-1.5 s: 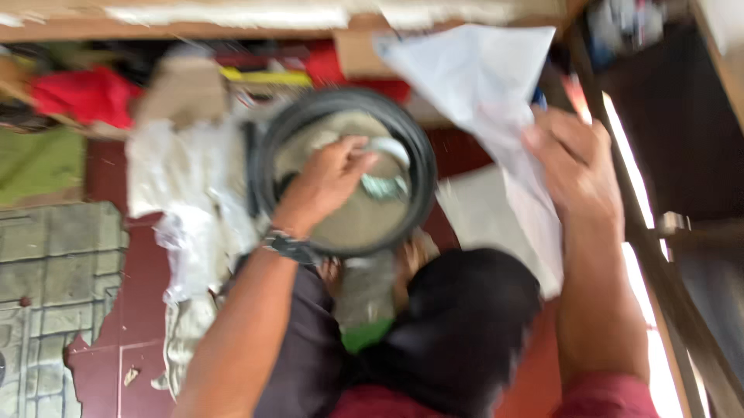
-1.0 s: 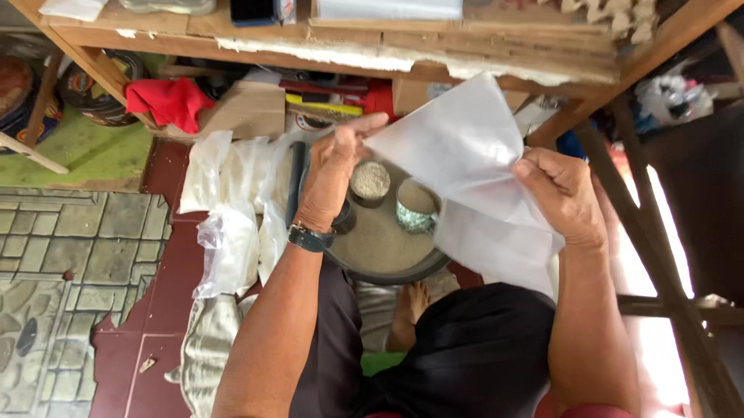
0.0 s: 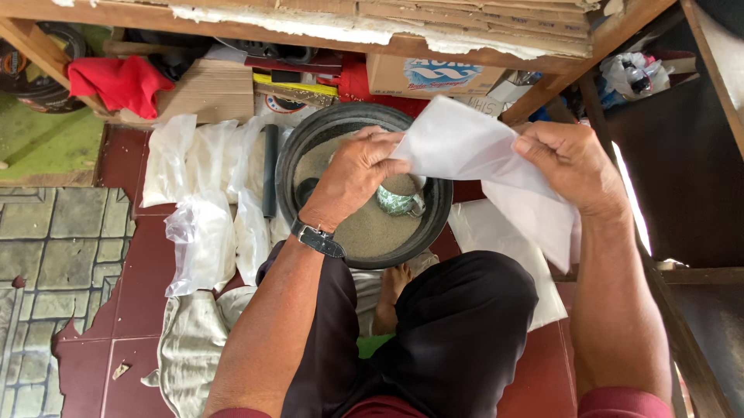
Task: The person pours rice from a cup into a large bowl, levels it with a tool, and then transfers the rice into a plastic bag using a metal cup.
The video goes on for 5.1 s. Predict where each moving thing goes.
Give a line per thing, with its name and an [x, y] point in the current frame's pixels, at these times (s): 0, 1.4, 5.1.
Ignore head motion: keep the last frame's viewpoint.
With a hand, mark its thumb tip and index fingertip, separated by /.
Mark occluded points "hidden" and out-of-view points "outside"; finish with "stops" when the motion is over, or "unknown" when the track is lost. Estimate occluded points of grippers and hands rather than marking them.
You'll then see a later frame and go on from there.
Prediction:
clear plastic bag: [482, 157] [424, 205] [379, 179]
left hand: [409, 160]/[413, 167] [417, 198]/[410, 179] [359, 169]/[365, 170]
right hand: [519, 145]/[520, 157] [423, 180]/[421, 167] unknown

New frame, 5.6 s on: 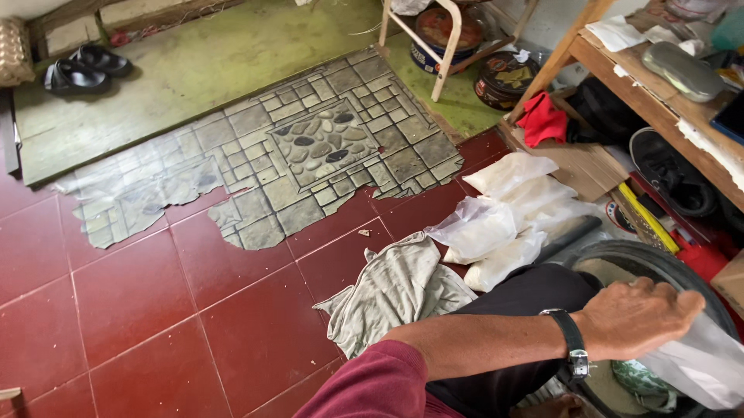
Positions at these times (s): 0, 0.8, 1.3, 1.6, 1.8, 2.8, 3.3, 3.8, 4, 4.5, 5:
clear plastic bag: [697, 360] [639, 358] [687, 404] outside outside [688, 283] [697, 276] [679, 287] [665, 290] [647, 315] [658, 313]
left hand: [676, 319]/[683, 307] [644, 293]/[649, 306] [634, 339]/[649, 322] [734, 281]/[728, 288] outside [618, 270]/[620, 265] [634, 262]/[640, 262] [625, 272]/[632, 279] [609, 278]/[614, 280] [582, 296]/[583, 294] [599, 286]/[587, 290]

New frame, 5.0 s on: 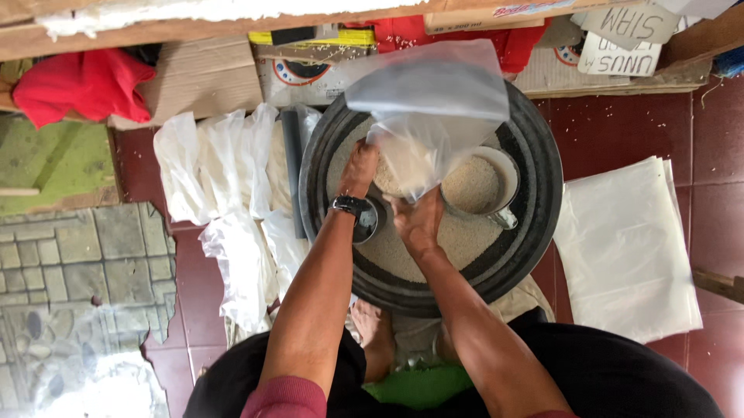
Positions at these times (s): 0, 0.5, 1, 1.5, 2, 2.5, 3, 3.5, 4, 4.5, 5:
clear plastic bag: [427, 107] [470, 139] [443, 244] [460, 247] [457, 228] [455, 223] [433, 205] [448, 199] [441, 194] [435, 196] [435, 193]
large metal measuring cup: [405, 168] [431, 247] [461, 399] [519, 346] [506, 320] [509, 312] [486, 284] [511, 269] [508, 266] [504, 265] [499, 258]
left hand: [374, 136]/[377, 138] [400, 184]/[392, 165] [415, 314]/[425, 270] [543, 351]/[445, 254] [518, 319]/[441, 249] [507, 304]/[448, 243] [490, 278]/[424, 220] [493, 243]/[461, 212] [478, 239]/[471, 221] [453, 238]/[472, 227] [449, 228]/[473, 226]
right hand: [382, 194]/[413, 174] [402, 251]/[454, 211] [457, 363]/[484, 300] [531, 280]/[522, 224] [517, 245]/[504, 198] [510, 246]/[502, 200] [493, 228]/[484, 185] [491, 226]/[501, 193] [493, 219]/[502, 176] [486, 211]/[495, 175] [488, 205]/[503, 154]

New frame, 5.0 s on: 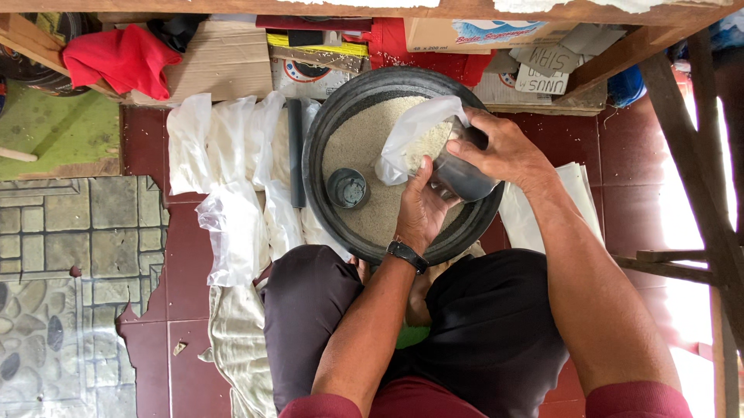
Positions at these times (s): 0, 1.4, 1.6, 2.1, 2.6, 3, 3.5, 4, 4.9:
clear plastic bag: [414, 137] [415, 121] [408, 122] [416, 119] [410, 117] [412, 121] [411, 120] [413, 121] [419, 126]
large metal measuring cup: [458, 161] [471, 120] [470, 120] [481, 115] [470, 112] [476, 113] [472, 106] [479, 106] [496, 100]
left hand: [424, 154]/[441, 158] [422, 158]/[439, 156] [413, 156]/[431, 160] [428, 160]/[433, 163] [420, 159]/[410, 153] [408, 154]/[373, 144] [376, 116]/[373, 137] [381, 110]/[376, 129] [393, 105]/[386, 124]
right hand: [451, 148]/[461, 117] [465, 117]/[495, 109] [444, 122]/[487, 108] [450, 118]/[501, 93] [436, 115]/[490, 82] [441, 114]/[497, 89] [437, 114]/[496, 83] [443, 112]/[508, 77] [459, 113]/[527, 77]

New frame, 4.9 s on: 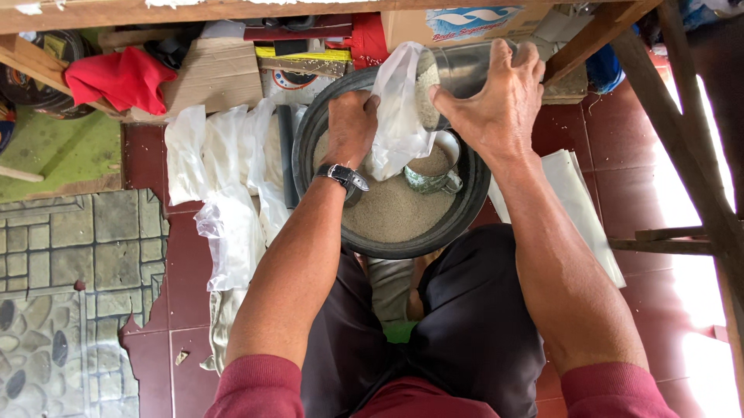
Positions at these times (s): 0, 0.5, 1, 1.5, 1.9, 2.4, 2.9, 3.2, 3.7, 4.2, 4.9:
large metal measuring cup: [467, 79] [463, 77] [461, 79] [451, 69] [458, 68] [457, 68] [438, 68] [441, 68] [450, 63] [445, 65] [439, 67]
left hand: [374, 98]/[369, 117] [372, 99]/[365, 118] [367, 101]/[361, 120] [366, 105]/[357, 123] [364, 105]/[350, 121] stops
right hand: [433, 94]/[494, 54] [422, 91]/[481, 50] [424, 92]/[482, 47] [413, 91]/[467, 40] [421, 88]/[482, 33] [418, 85]/[478, 20] [405, 92]/[461, 22] [410, 94]/[465, 26] [419, 91]/[475, 20] [416, 90]/[470, 19] [411, 93]/[462, 23]

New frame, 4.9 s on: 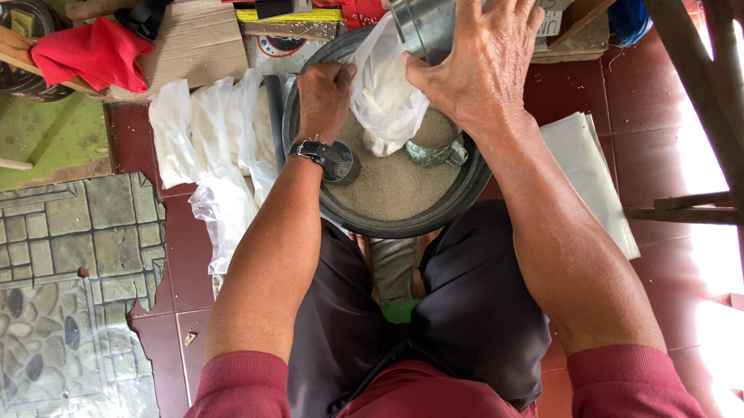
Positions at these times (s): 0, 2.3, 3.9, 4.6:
large metal measuring cup: [437, 23] hidden [561, 150] [562, 166]
left hand: [354, 67]/[338, 94] [358, 80]/[348, 90] [356, 83]/[356, 104] [354, 81]/[349, 108]

